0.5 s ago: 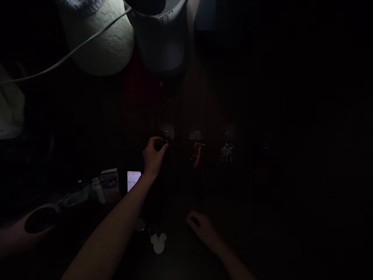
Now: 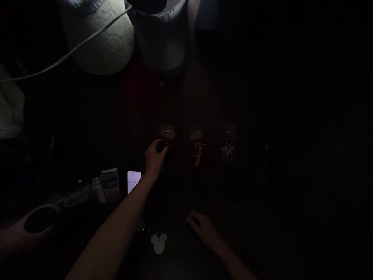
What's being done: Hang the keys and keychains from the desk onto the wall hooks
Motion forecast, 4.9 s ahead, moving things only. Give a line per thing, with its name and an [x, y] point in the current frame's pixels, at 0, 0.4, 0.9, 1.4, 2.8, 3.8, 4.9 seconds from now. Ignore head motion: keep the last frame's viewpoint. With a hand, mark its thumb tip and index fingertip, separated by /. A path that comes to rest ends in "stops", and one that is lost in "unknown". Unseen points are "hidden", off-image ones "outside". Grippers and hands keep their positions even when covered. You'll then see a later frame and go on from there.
keychain with white Mickey-shaped charm: [155, 239] [155, 239] [155, 239] [155, 239] [155, 237] [184, 230] [171, 217]
left hand: [167, 147]/[165, 140] [169, 149]/[165, 144] [169, 159]/[162, 150] [165, 185]/[161, 176] [152, 230]/[155, 225] [182, 216]/[182, 216] [170, 201]/[170, 202]

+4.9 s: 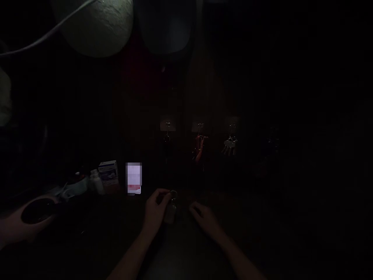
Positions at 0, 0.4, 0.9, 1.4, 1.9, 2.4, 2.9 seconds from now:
keychain with white Mickey-shaped charm: [171, 208] [166, 182] [169, 150] [166, 151] [168, 151] stops
left hand: [171, 193]/[171, 194] [165, 167]/[164, 167] [165, 132]/[166, 132] [164, 135]/[164, 135] [164, 139]/[165, 137] [162, 151]/[164, 147] [162, 172]/[163, 167]

